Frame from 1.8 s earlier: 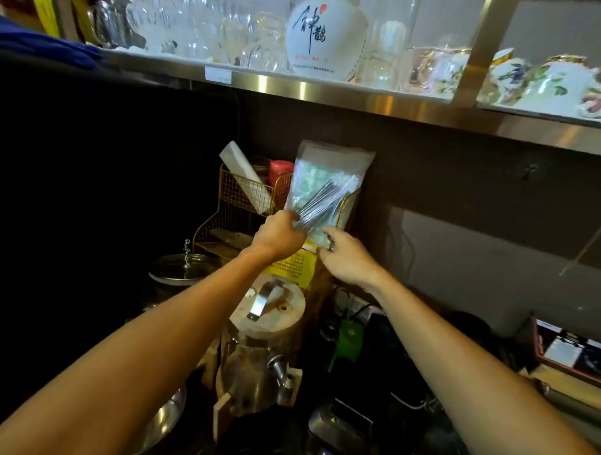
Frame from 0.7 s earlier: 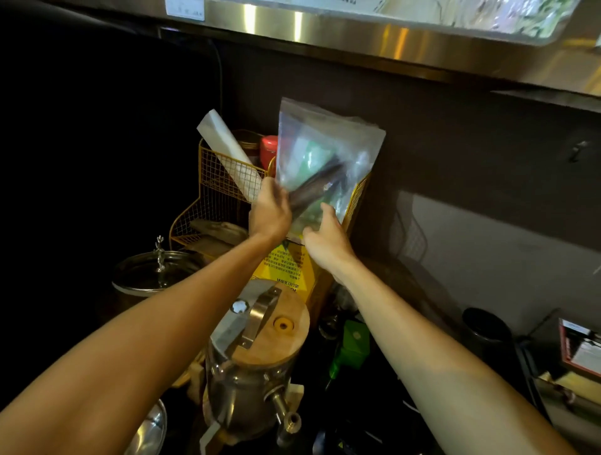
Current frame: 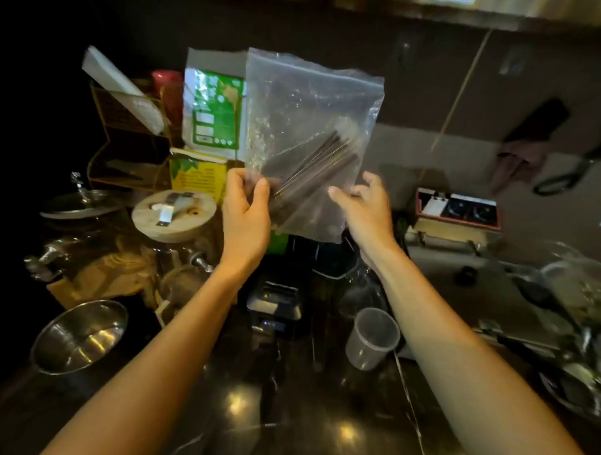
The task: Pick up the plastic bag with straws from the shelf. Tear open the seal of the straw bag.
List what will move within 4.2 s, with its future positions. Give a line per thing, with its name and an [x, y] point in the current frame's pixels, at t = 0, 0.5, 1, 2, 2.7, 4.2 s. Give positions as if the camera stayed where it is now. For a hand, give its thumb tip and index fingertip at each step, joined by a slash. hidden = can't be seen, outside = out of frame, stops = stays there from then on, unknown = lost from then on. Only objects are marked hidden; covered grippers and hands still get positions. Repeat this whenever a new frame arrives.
clear plastic zip bag: [310, 145] [432, 302] [430, 421] outside outside outside
bunch of wrapped brown straws: [312, 174] [426, 333] [435, 445] outside outside outside
left hand: [261, 182]/[263, 184] [386, 343]/[376, 336] [399, 437]/[391, 433] [439, 414]/[443, 415] [439, 404]/[438, 416] [446, 424]/[452, 424]
right hand: [332, 186]/[342, 177] [443, 363]/[446, 366] outside [472, 396]/[456, 423] [451, 415]/[450, 433] [457, 428]/[457, 442]

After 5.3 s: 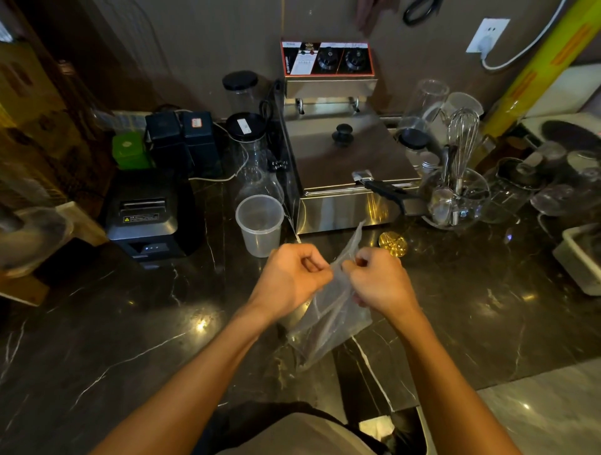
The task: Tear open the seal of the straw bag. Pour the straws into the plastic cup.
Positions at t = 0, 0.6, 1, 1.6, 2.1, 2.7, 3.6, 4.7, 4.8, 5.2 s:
clear plastic zip bag: [331, 308] [334, 307] [326, 285] [335, 259] [330, 259] [339, 261] [395, 295] [385, 268] [385, 264] [372, 256]
bunch of wrapped brown straws: [326, 324] [331, 328] [327, 304] [331, 266] [345, 302] [353, 306] [406, 333] [403, 294] [402, 290] [397, 276]
translucent plastic cup: [260, 224] [260, 224] [260, 224] [260, 224] [260, 224] [267, 221] [308, 279] stops
left hand: [323, 269]/[322, 272] [319, 256]/[321, 259] [300, 241]/[297, 246] [315, 235]/[311, 240] [280, 217]/[284, 232] [264, 229]/[256, 234] [296, 266]/[283, 275] [337, 220]/[336, 218] [334, 220]/[334, 217] [319, 216]/[320, 212]
right hand: [344, 263]/[349, 276] [366, 256]/[369, 278] [390, 255]/[384, 281] [313, 316]/[323, 301] [361, 296]/[365, 297] [364, 286]/[365, 292] [408, 276]/[410, 289] [467, 296]/[460, 290] [436, 320]/[434, 311] [432, 292]/[426, 289]

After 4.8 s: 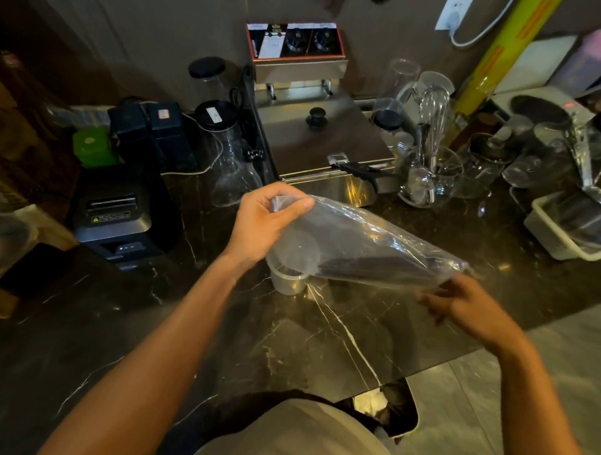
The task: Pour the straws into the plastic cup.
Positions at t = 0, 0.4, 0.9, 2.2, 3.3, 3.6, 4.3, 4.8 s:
clear plastic zip bag: [362, 244] [349, 237] [324, 212] [318, 182] [301, 173] [298, 168] [304, 167] [309, 158]
bunch of wrapped brown straws: [380, 268] [372, 254] [343, 220] [321, 206] [286, 260] [285, 257] stops
left hand: [308, 203]/[308, 200] [292, 200]/[293, 196] [251, 207]/[252, 206] [239, 209]/[244, 205] [224, 213]/[229, 207] [242, 199]/[240, 198] [246, 190]/[246, 182] [245, 184]/[246, 174]
right hand: [415, 294]/[412, 286] [409, 267]/[403, 265] [396, 211]/[392, 206] [377, 150]/[374, 157] [351, 136]/[353, 141] [350, 137]/[355, 128] [356, 181]/[357, 178] [352, 177]/[352, 176]

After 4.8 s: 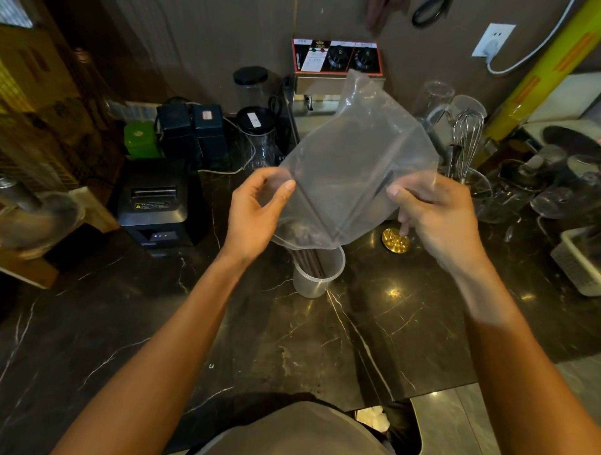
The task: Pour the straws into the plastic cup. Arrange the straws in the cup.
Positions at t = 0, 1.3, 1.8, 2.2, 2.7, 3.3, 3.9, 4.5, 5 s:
clear plastic zip bag: [352, 167] [343, 155] [350, 142] [388, 115] [432, 224] [421, 333] [406, 311] [391, 312] [391, 312]
bunch of wrapped brown straws: [311, 260] [311, 260] [311, 260] [311, 260] [311, 260] [311, 260] [311, 260] [300, 249] [295, 258]
translucent plastic cup: [316, 272] [316, 272] [316, 272] [316, 272] [316, 272] [316, 272] [316, 272] [315, 265] [303, 278]
left hand: [289, 185]/[290, 176] [280, 182]/[287, 173] [276, 180]/[284, 170] [286, 182]/[287, 167] [356, 249]/[360, 240] [371, 344]/[365, 345] [340, 316]/[338, 320] [293, 268]/[283, 243] [300, 279]/[293, 250]
right hand: [392, 188]/[391, 188] [370, 196]/[370, 199] [388, 182]/[385, 185] [413, 174]/[410, 177] [462, 230]/[457, 244] [444, 333]/[446, 348] [427, 296]/[435, 296] [331, 257]/[328, 248] [318, 246]/[309, 235]

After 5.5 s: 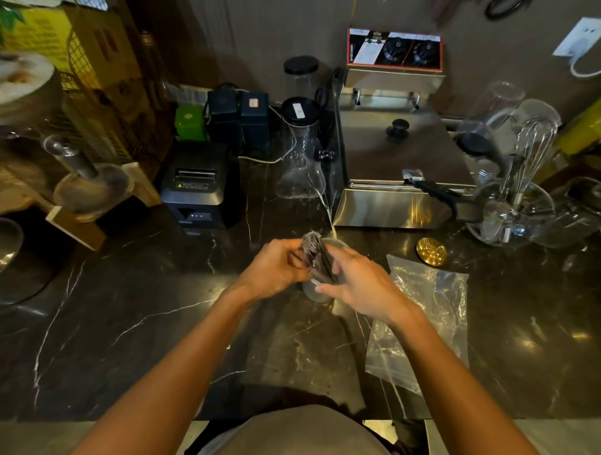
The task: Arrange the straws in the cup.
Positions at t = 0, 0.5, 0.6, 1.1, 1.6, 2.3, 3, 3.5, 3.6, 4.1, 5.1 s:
bunch of wrapped brown straws: [316, 257] [322, 253] [326, 251] [330, 249] [331, 248] [331, 247] [332, 248] [329, 257] [328, 258] [328, 258] [333, 250]
left hand: [318, 275]/[321, 262] [321, 255]/[315, 257] [323, 252]/[314, 256] [320, 259]/[312, 238] [324, 260]/[315, 228] [324, 242]/[322, 224] [322, 230]/[314, 209] [336, 234]/[345, 203] [338, 230]/[348, 204] [339, 233]/[339, 233] [325, 256]/[322, 249]
right hand: [316, 283]/[318, 251] [325, 257]/[328, 260] [328, 253]/[332, 258] [337, 250]/[334, 239] [338, 250]/[340, 234] [342, 239]/[345, 237] [371, 215]/[370, 226] [388, 179]/[383, 188] [373, 197]/[370, 204] [356, 232]/[352, 225] [345, 250]/[344, 255]

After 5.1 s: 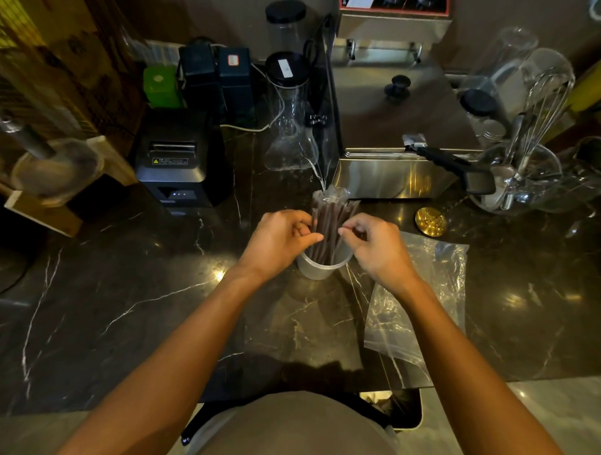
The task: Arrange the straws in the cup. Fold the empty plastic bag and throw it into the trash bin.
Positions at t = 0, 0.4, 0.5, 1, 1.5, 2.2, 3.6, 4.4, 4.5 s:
clear plastic zip bag: [418, 296] [418, 296] [418, 296] [418, 296] [418, 296] [418, 296] [449, 317] [421, 328] [421, 336]
bunch of wrapped brown straws: [329, 228] [328, 227] [327, 226] [320, 217] [297, 166] [298, 161] stops
translucent plastic cup: [323, 255] [323, 255] [323, 255] [319, 245] [301, 195] stops
left hand: [320, 235]/[317, 227] [317, 228]/[313, 229] [316, 230]/[307, 231] [298, 223]/[293, 224] [281, 180]/[276, 183] [302, 207]/[299, 213] [422, 343]/[429, 311] [389, 276]/[388, 276] [392, 272]/[390, 276]
right hand: [342, 227]/[341, 232] [342, 232]/[354, 234] [344, 234]/[355, 234] [347, 223]/[341, 228] [328, 182]/[326, 178] [357, 228]/[355, 221] [482, 367]/[478, 353] [476, 373]/[469, 360] [477, 378]/[470, 365]

